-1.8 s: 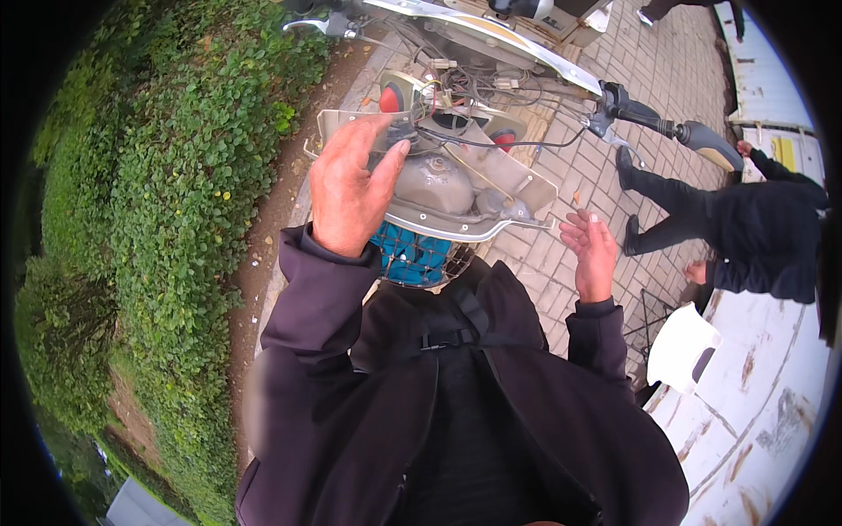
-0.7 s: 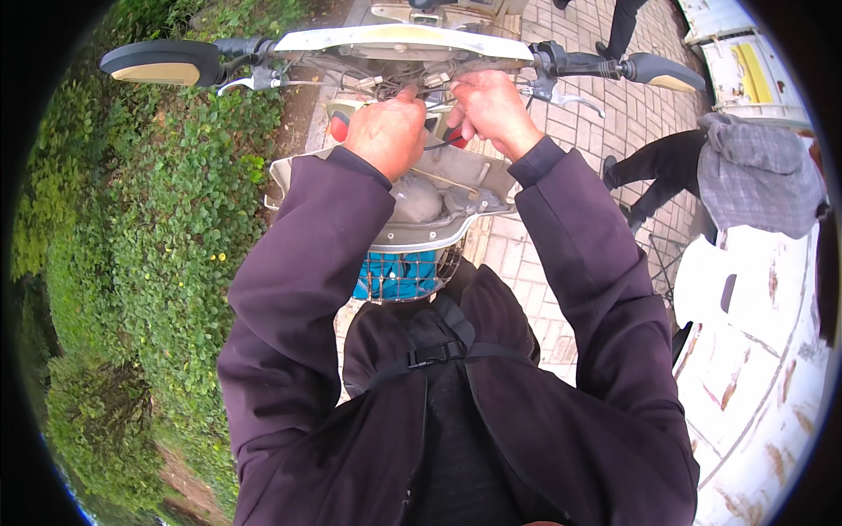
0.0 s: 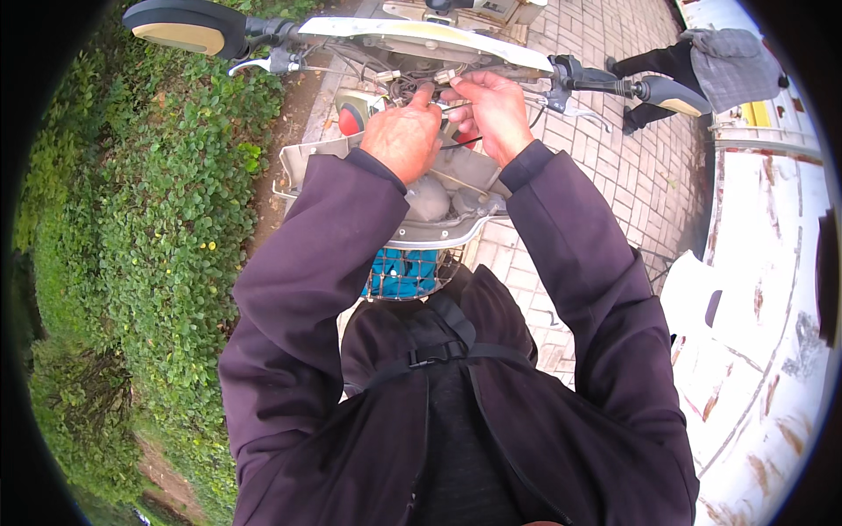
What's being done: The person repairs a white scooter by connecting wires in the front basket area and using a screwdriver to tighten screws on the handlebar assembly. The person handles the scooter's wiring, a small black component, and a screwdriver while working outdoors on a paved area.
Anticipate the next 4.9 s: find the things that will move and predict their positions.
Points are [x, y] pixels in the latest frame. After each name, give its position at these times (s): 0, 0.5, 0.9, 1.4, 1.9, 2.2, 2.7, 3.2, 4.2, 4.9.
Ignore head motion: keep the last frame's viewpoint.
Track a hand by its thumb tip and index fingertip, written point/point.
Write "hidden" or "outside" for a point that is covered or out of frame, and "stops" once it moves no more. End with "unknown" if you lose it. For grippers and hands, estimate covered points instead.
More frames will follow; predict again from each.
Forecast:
white handlebar dashboard cover: [428, 37] [428, 37] [428, 37] [410, 33] [410, 31] [409, 33] [421, 34] [437, 36] [429, 32] [429, 32]
left hand: [432, 140]/[427, 122] [431, 144]/[423, 124] [444, 139]/[440, 115] [316, 36]/[311, 30] [317, 38]/[315, 36] [328, 57]/[320, 28] [293, 213]/[281, 200] [337, 225]/[316, 208] [334, 221]/[317, 205] [367, 293]/[338, 284]
right hand: [457, 80]/[453, 83] [443, 77]/[452, 88] [474, 83]/[475, 85] [535, 68]/[540, 57] [538, 69]/[545, 58] [539, 70]/[546, 57] [540, 71]/[547, 59] [540, 67]/[549, 57] [583, 211]/[586, 200] [545, 257]/[550, 264]

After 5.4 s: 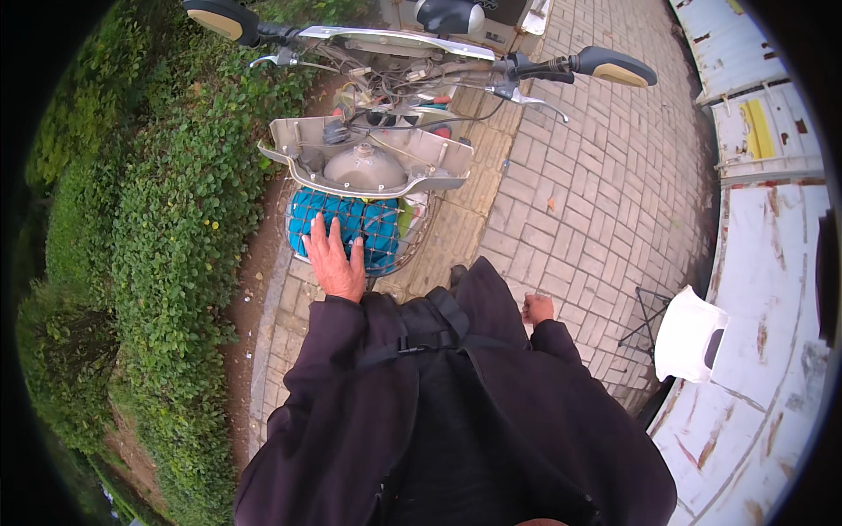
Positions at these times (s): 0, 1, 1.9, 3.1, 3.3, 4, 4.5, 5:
left hand: [358, 241]/[335, 219] [372, 252]/[352, 227] [380, 255]/[362, 228] [362, 254]/[347, 230] [365, 254]/[350, 232] [377, 254]/[362, 231] [381, 258]/[364, 234] [373, 263]/[354, 235]
right hand: [526, 293]/[524, 302] [488, 312]/[494, 321] [465, 319]/[472, 327] [521, 308]/[521, 313] [515, 306]/[517, 313] [480, 317]/[486, 327] [460, 319]/[466, 327] [520, 217]/[516, 229]

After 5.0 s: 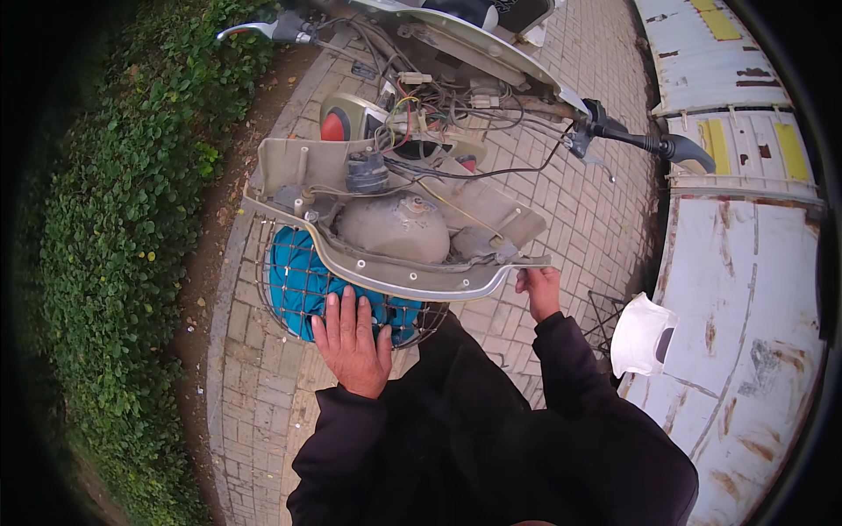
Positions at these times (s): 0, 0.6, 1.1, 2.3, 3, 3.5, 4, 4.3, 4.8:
left hand: [386, 329]/[363, 299] [369, 324]/[343, 302] [364, 322]/[343, 300] [497, 328]/[495, 327] [532, 295]/[536, 290] [468, 340]/[474, 335] [455, 351]/[459, 345] [458, 349]/[462, 345] [462, 343]/[467, 339]
right hand: [528, 259]/[521, 270] [430, 136]/[425, 121] [427, 122]/[417, 108] [541, 276]/[538, 282] [563, 267]/[562, 268] [553, 287]/[551, 287] [558, 294]/[558, 294] [545, 294]/[544, 294] [543, 288]/[543, 288]

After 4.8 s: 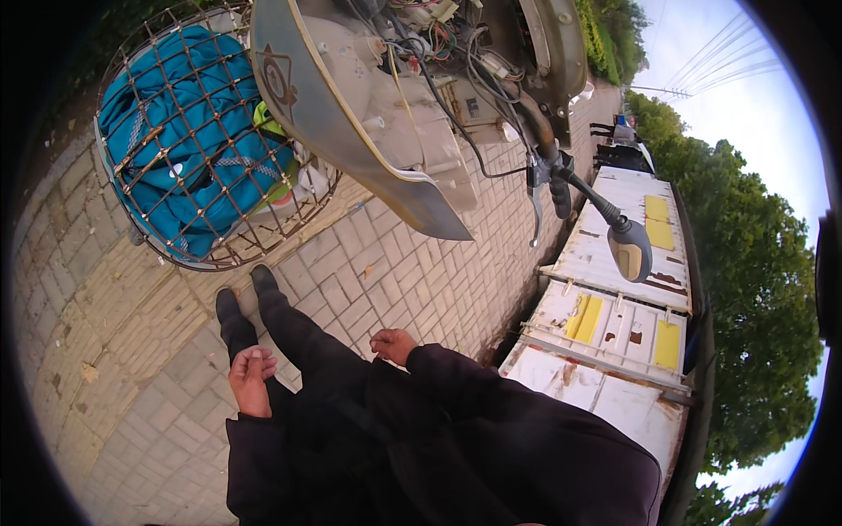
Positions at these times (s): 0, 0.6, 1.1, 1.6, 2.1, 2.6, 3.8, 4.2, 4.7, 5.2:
left hand: [254, 350]/[261, 349] [259, 350]/[266, 349] [256, 349]/[262, 348] [262, 349]/[268, 349] [254, 340]/[259, 338] [257, 338]/[262, 338] [315, 301]/[314, 301] [349, 283]/[346, 283] [376, 256]/[372, 252] [425, 257]/[420, 256]
right hand: [370, 345]/[369, 346] [365, 345]/[365, 347] [361, 342]/[359, 344] [363, 347]/[361, 349] [359, 333]/[358, 334] [364, 332]/[362, 334] [394, 291]/[390, 293] [410, 290]/[406, 292] [421, 215]/[417, 217] [412, 168]/[410, 167]

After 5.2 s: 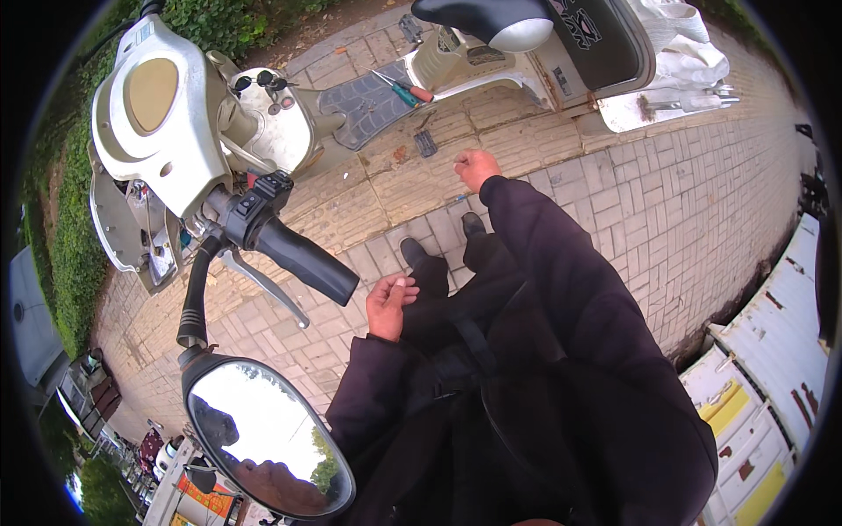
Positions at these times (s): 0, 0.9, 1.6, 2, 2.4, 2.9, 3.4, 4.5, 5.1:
green-handled screwdriver: [396, 88] [392, 88] [387, 285] [259, 382] [163, 373] [113, 318] [93, 315] [82, 270] [78, 293]
scooter headlight housing: [129, 226] [129, 226] [129, 226] [129, 226] [129, 226] [129, 226] [129, 226] [115, 201] [123, 190]
left hand: [400, 281]/[406, 277] [448, 327]/[450, 324] [401, 290]/[409, 288] [285, 366]/[285, 354] [208, 337]/[207, 320] [176, 283]/[176, 266] [155, 280]/[142, 264] [102, 274]/[100, 255] [114, 285]/[116, 262]
right hand: [456, 167]/[458, 164] [397, 108]/[407, 104] [405, 311]/[413, 306] [429, 253]/[426, 248] [463, 177]/[453, 153] [396, 163]/[395, 173] [474, 277]/[465, 263] [188, 254]/[185, 226] [190, 242]/[196, 220]

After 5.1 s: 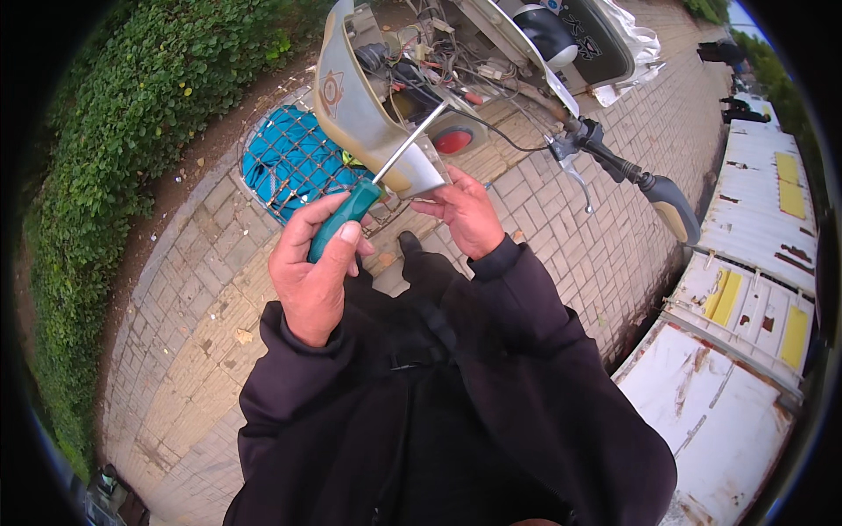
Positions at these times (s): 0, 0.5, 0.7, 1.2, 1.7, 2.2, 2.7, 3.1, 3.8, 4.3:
green-handled screwdriver: [368, 192] [398, 198] [381, 196] [325, 134] [312, 135] [303, 126] [295, 129] [360, 171] [473, 126] [486, 122]
scooter headlight housing: [368, 103] [368, 112] [371, 107] [374, 102] [369, 90] [360, 83] [362, 80] [361, 76] [359, 101] [359, 101]
left hand: [352, 227]/[345, 196] [388, 230]/[377, 205] [371, 229]/[362, 205] [321, 165]/[321, 146] [309, 165]/[307, 146] [305, 150]/[303, 136] [297, 155]/[293, 142] [362, 204]/[349, 181] [467, 150]/[462, 140] [480, 143]/[476, 128]
right hand: [435, 184]/[420, 167] [430, 187]/[415, 166] [432, 184]/[417, 159] [430, 178]/[415, 153] [413, 180]/[399, 154] [402, 171]/[392, 145] [399, 161]/[390, 145] [406, 150]/[394, 145] [548, 198]/[540, 193] [647, 189]/[646, 183]

